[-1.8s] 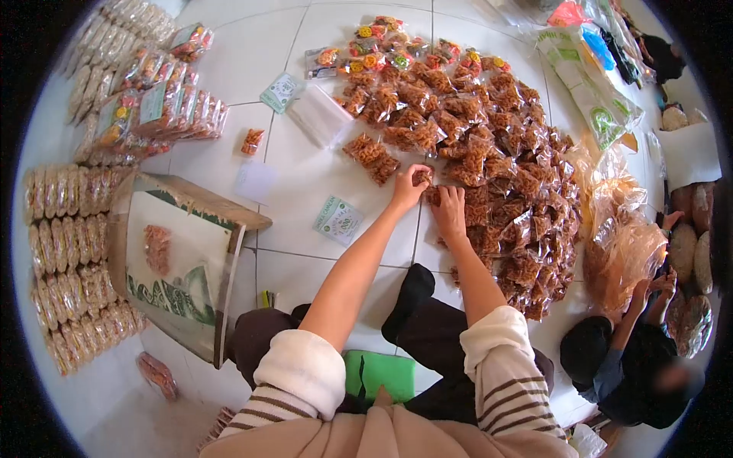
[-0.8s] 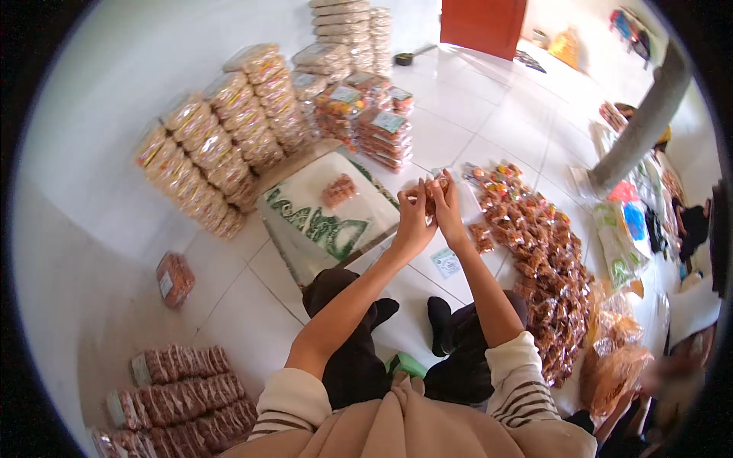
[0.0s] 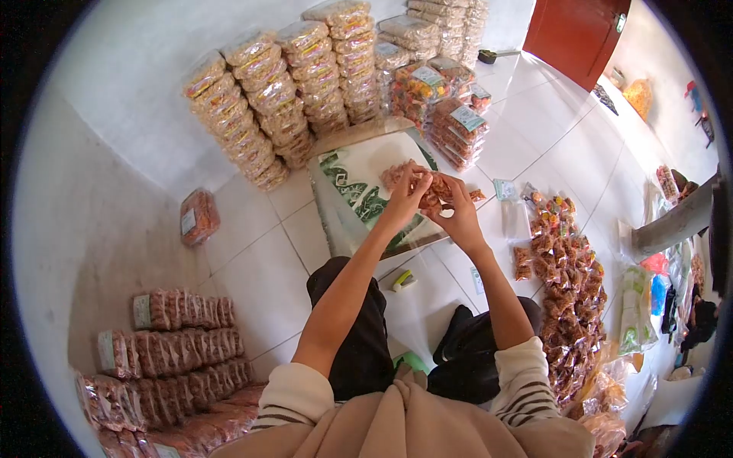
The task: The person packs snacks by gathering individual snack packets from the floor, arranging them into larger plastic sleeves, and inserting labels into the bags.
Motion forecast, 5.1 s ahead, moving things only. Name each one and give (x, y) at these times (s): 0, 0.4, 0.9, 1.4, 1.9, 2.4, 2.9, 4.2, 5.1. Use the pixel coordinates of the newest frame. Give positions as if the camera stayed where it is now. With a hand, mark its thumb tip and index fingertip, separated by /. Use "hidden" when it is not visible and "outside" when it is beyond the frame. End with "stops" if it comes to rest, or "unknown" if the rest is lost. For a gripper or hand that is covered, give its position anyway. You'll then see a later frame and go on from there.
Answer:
clear plastic sleeve with snack packets: (397, 180) (397, 180) (404, 189) (406, 189) (406, 189) (405, 191) (405, 192) (403, 193) (399, 181)
bunch of brown snack packets: (434, 191) (436, 195) (483, 253) (446, 272) (426, 235) (440, 251) (427, 240) (406, 202) (408, 207)
left hand: (429, 175)/(426, 168) (427, 174)/(421, 176) (434, 272)/(426, 253) (437, 251)/(432, 247) (428, 250)/(423, 249) (417, 243)/(410, 242) (416, 250)/(411, 251) (392, 195)/(382, 188) (410, 192)/(405, 184)
right hand: (426, 214)/(440, 171) (428, 211)/(442, 181) (483, 253)/(488, 255) (451, 273)/(450, 271) (427, 241)/(430, 240) (451, 245)/(441, 241) (429, 243)/(426, 243) (396, 208)/(402, 193) (439, 275)/(437, 261)

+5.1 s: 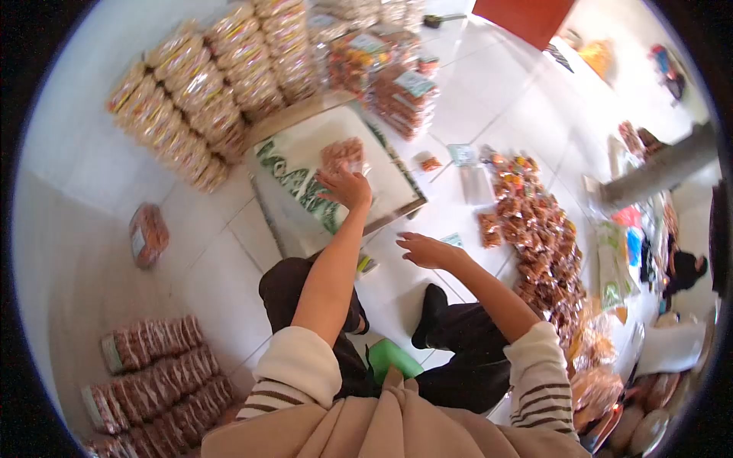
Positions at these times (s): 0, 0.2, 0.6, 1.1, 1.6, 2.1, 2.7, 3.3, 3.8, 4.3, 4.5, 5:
bunch of brown snack packets: hidden hidden hidden (526, 293) (528, 286) (565, 245) (470, 194) (438, 203) (399, 267) (390, 240) (374, 215) (360, 187)
left hand: (357, 172)/(350, 163) (476, 179)/(474, 166) (529, 256)/(530, 251) (519, 288)/(518, 275) (524, 282)/(520, 277) (556, 236)/(553, 231) (472, 211)/(462, 185) (382, 212)/(361, 162) (376, 247)/(381, 223) (381, 237)/(386, 218) (374, 229)/(362, 204) (345, 193)/(338, 187)
right hand: (402, 260)/(397, 244) (497, 233)/(495, 214) (563, 300)/(563, 295) (524, 302)/(539, 295) (521, 290)/(536, 285) (569, 250)/(573, 241) (486, 183)/(489, 177) (430, 206)/(433, 190) (405, 268)/(403, 261) (384, 238)/(383, 229) (372, 221)/(373, 211) (355, 201)/(360, 187)

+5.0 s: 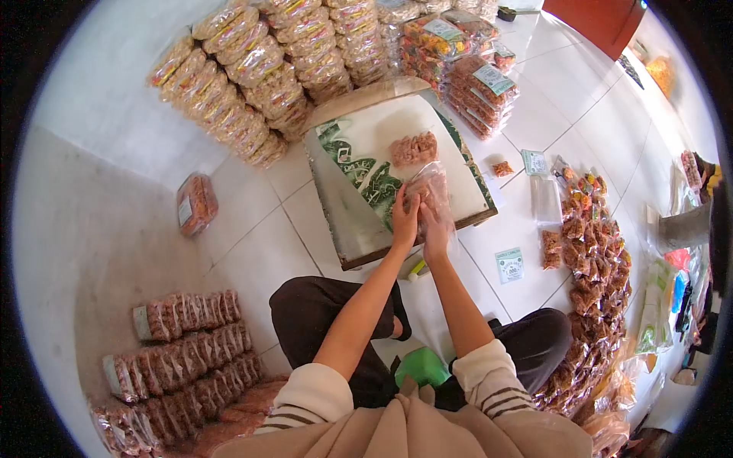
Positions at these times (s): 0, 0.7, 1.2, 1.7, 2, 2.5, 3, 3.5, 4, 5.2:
bunch of brown snack packets: (431, 190) (426, 187) (427, 181) (423, 177) (424, 171) (427, 166) (428, 169) (427, 168) (427, 171) hidden
left hand: (414, 194)/(406, 185) (403, 191)/(387, 177) (404, 177)/(398, 164) (415, 178)/(398, 166) (414, 186)/(399, 173) (418, 173)/(396, 173) (416, 174)/(394, 161) (416, 175)/(395, 162) (409, 181)/(403, 188) (569, 340)/(570, 338)
right hand: (423, 205)/(431, 189) (410, 198)/(425, 183) (408, 195)/(434, 181) (410, 190)/(430, 173) (415, 187)/(429, 165) (419, 194)/(426, 169) (433, 178)/(432, 174) (436, 181)/(442, 165) (421, 197)/(427, 183) (571, 368)/(573, 365)

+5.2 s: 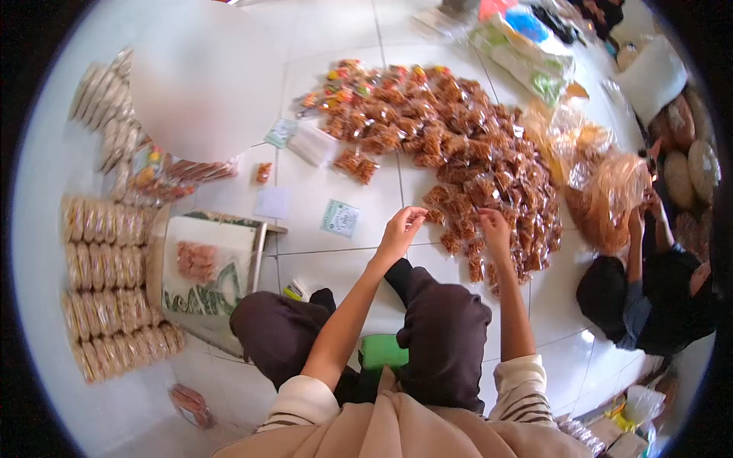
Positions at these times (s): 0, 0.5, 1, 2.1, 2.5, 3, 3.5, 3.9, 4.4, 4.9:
clear plastic sleeve with snack packets: (197, 261) (197, 261) (197, 261) (197, 261) (198, 263) (200, 276) (217, 260) stops
bunch of brown snack packets: (436, 208) (432, 192) (402, 171) (280, 294) (253, 294) (238, 298) (211, 284) stops
left hand: (422, 218)/(424, 213) (430, 193)/(422, 187) (409, 182)/(404, 165) (256, 300)/(218, 300) (235, 288)/(218, 277) (235, 316)/(216, 302) (207, 292)/(203, 286) (205, 294)/(201, 287) (211, 293)/(201, 293) (214, 291)/(206, 290)
right hand: (482, 215)/(481, 210) (430, 202)/(435, 186) (413, 168)/(423, 148) (283, 284)/(289, 278) (257, 284)/(252, 280) (241, 297)/(233, 286) (229, 296)/(221, 288) (218, 296)/(207, 291) (221, 295)/(213, 288) (213, 285)/(214, 279)

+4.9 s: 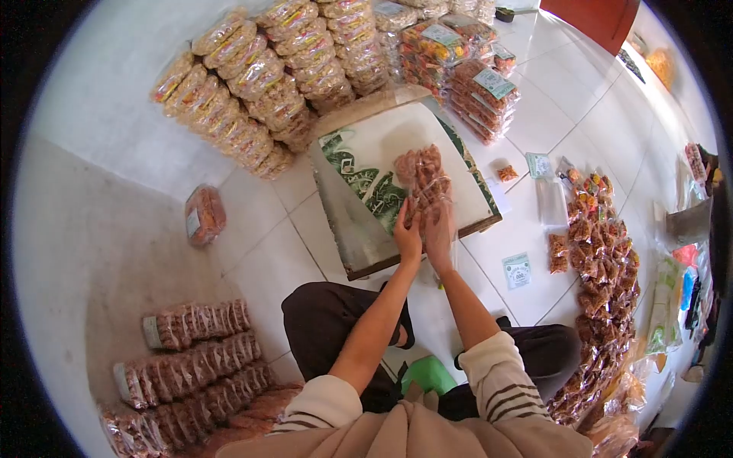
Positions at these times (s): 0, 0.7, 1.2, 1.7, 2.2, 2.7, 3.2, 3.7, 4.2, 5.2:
bunch of brown snack packets: hidden hidden hidden hidden hidden hidden hidden (559, 340) (564, 337) (616, 305)
left hand: (420, 211)/(407, 197) (416, 224)/(411, 228) (426, 187)/(420, 171) (447, 194)/(453, 186) (445, 194)/(451, 187) (440, 235)/(460, 214) (574, 313)/(574, 300) (553, 348)/(561, 335) (554, 340)/(558, 326) (621, 291)/(630, 264)
right hand: (429, 208)/(435, 204) (418, 222)/(425, 220) (438, 237)/(458, 221) (444, 223)/(450, 207) (422, 229)/(419, 218) (468, 279)/(460, 267) (601, 333)/(604, 320) (557, 372)/(564, 366) (567, 349)/(582, 342) (624, 303)/(640, 298)

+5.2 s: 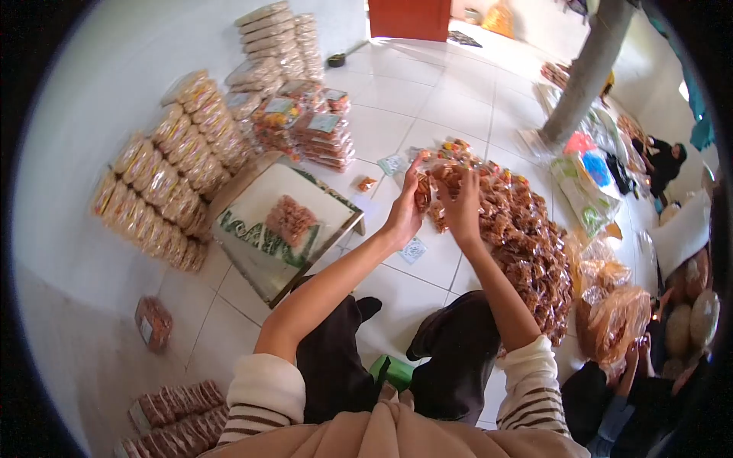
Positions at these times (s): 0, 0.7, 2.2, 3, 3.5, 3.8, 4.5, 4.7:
clear plastic sleeve with snack packets: (291, 220) (291, 220) (293, 223) (301, 214) (300, 209) (300, 208) (304, 213) (304, 213)
bunch of brown snack packets: (433, 188) (321, 212) (347, 261) (309, 231) (309, 228) (314, 232) stops
left hand: (416, 173)/(423, 158) (315, 198)/(316, 194) (338, 258)/(333, 259) (298, 233)/(287, 231) (301, 234)/(289, 225) (302, 236)/(299, 221) (452, 219)/(446, 205) (478, 254)/(478, 243)
right hand: (440, 183)/(453, 170) (319, 228)/(317, 196) (345, 260)/(349, 255) (305, 243)/(308, 230) (302, 237)/(298, 221) (309, 240)/(303, 221) (478, 219)/(475, 210) (522, 264)/(522, 259)

